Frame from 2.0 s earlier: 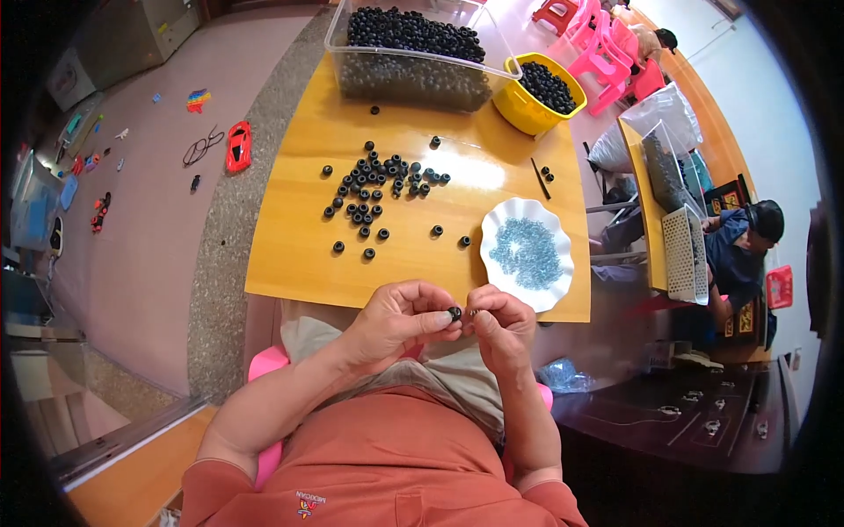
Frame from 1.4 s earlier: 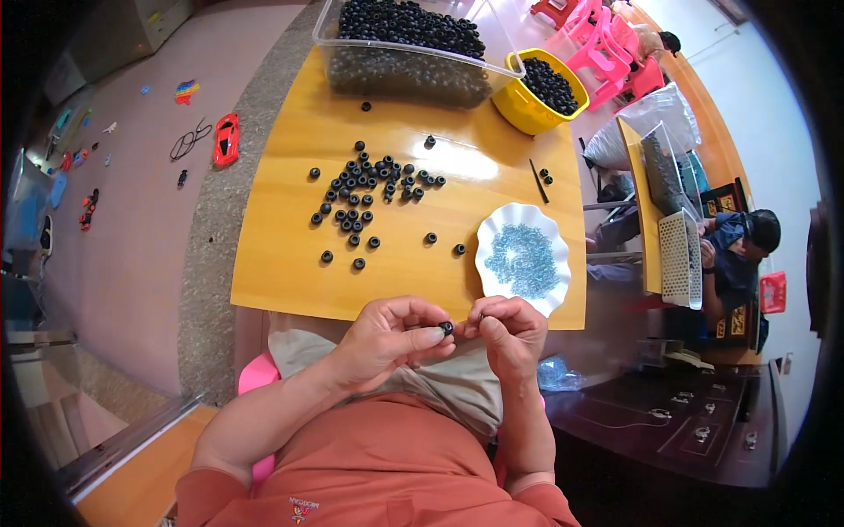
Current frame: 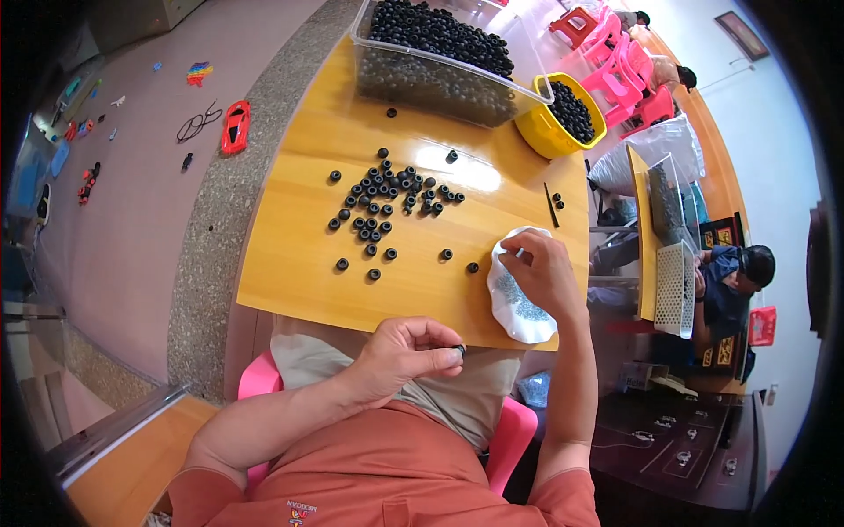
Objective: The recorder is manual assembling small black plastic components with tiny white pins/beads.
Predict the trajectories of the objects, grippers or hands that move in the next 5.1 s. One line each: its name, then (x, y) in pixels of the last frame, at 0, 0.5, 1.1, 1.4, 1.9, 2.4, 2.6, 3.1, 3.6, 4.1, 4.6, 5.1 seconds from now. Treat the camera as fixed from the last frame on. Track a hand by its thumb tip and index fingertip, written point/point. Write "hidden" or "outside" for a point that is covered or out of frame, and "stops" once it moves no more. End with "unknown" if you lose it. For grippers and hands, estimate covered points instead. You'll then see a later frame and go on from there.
black plastic socket piece: (460, 349) (464, 351) (459, 342) (456, 338) (446, 322) (447, 318) (450, 323) (455, 328) stops
black plastic cap: hidden hidden (410, 204) (403, 204) (433, 247) (470, 304) (461, 317) (462, 327) stops
left hand: (452, 353)/(457, 344) (456, 355)/(460, 347) (452, 346)/(455, 335) (450, 343)/(453, 332) (441, 328)/(443, 316) (438, 324)/(440, 313) (443, 326)/(445, 317) (449, 335)/(452, 324) (451, 337)/(452, 327) (451, 339)/(454, 328) stops
right hand: (510, 258)/(510, 249) (521, 283)/(527, 274) (418, 215)/(419, 210) (411, 211)/(416, 205) (456, 247)/(452, 234) (475, 308)/(473, 301) (468, 323)/(468, 317) (465, 335)/(468, 327) (464, 335)/(462, 329) (467, 332)/(465, 322) (463, 332)/(464, 324) (464, 335)/(461, 329)

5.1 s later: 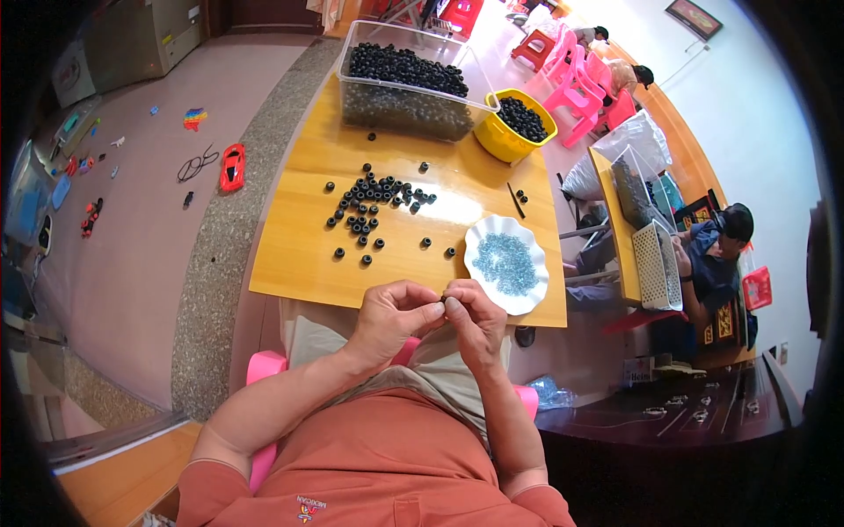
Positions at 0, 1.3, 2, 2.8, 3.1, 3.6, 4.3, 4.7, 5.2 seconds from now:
black plastic socket piece: (443, 300) (446, 304) (450, 306) (443, 303) (481, 260) hidden hidden hidden hidden
black plastic cap: (446, 299) (449, 303) (451, 305) (445, 303) (482, 260) hidden hidden hidden hidden
right hand: (448, 302)/(445, 297) (438, 312)/(454, 292) (440, 315)/(454, 293) (436, 314)/(447, 290) (478, 270)/(482, 251) (539, 137)/(543, 130) (445, 208)/(444, 194) (439, 214)/(440, 206) (439, 221)/(439, 209)

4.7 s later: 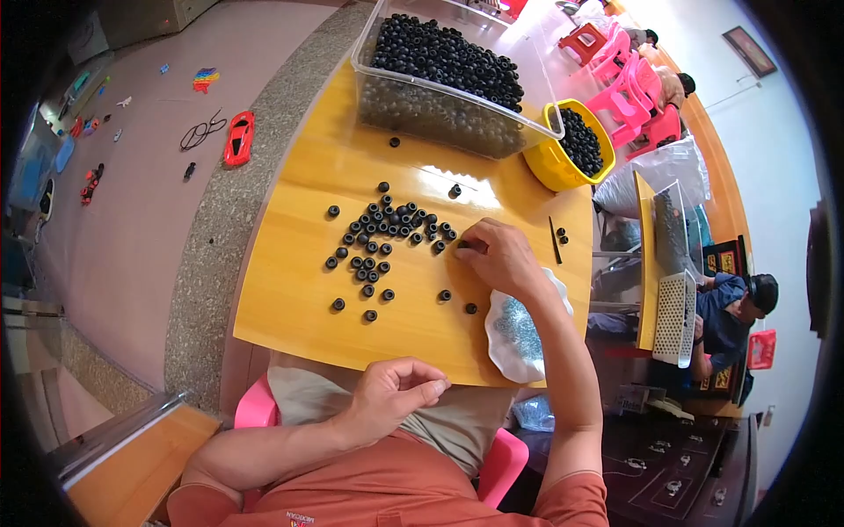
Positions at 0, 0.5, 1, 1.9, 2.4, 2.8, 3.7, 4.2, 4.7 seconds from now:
black plastic socket piece: (450, 235) (450, 235) (453, 236) (450, 235) (442, 343) (449, 377) (452, 383) (451, 392) hidden
right hand: (465, 252)/(468, 239) (465, 262)/(467, 245) (457, 243)/(458, 235) (454, 238)/(456, 228) (440, 347)/(445, 329) (430, 384)/(451, 365) (445, 385)/(457, 371) (464, 389)/(471, 374) (520, 339)/(519, 332)

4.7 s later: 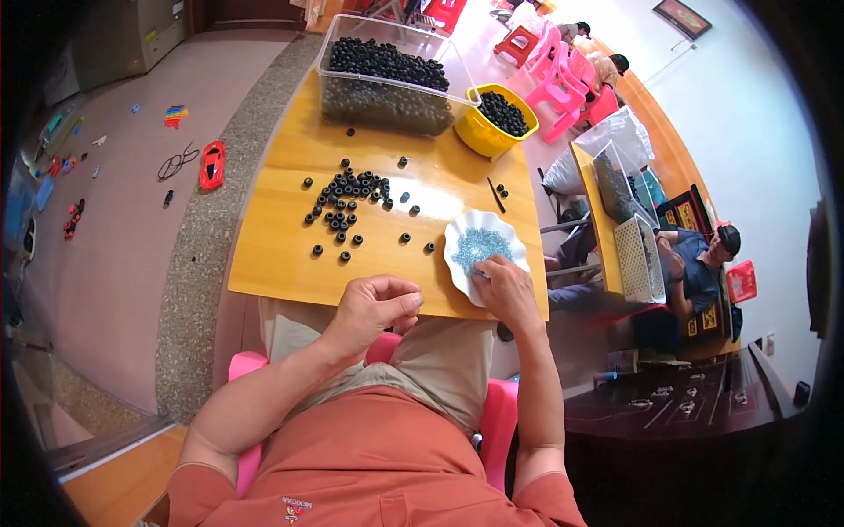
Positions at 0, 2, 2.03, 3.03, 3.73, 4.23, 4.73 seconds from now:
right hand: (481, 276)/(479, 273) (490, 273)/(486, 268) (490, 272)/(487, 267) (436, 307)/(434, 298) (437, 316)/(436, 306) (435, 316)/(434, 306) (428, 307)/(421, 292)

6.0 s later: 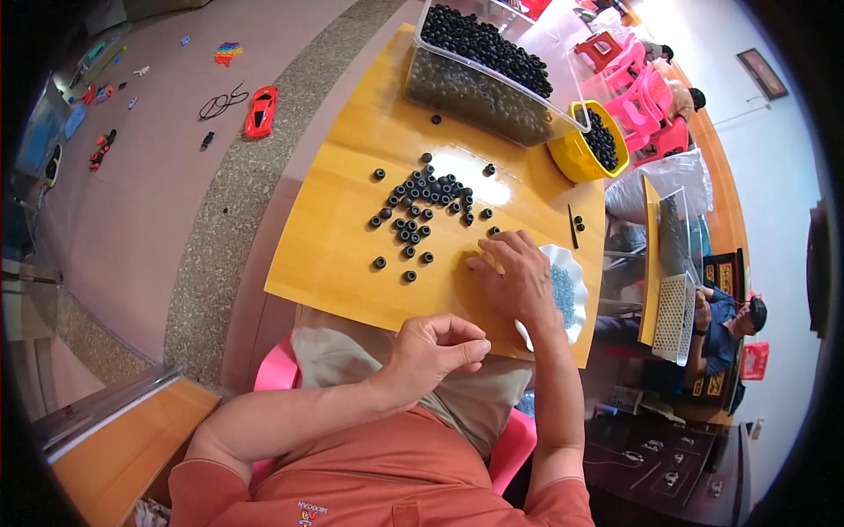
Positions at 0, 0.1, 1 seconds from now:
right hand: (480, 262)/(486, 247) (480, 252)/(485, 234) (473, 217)/(471, 207)

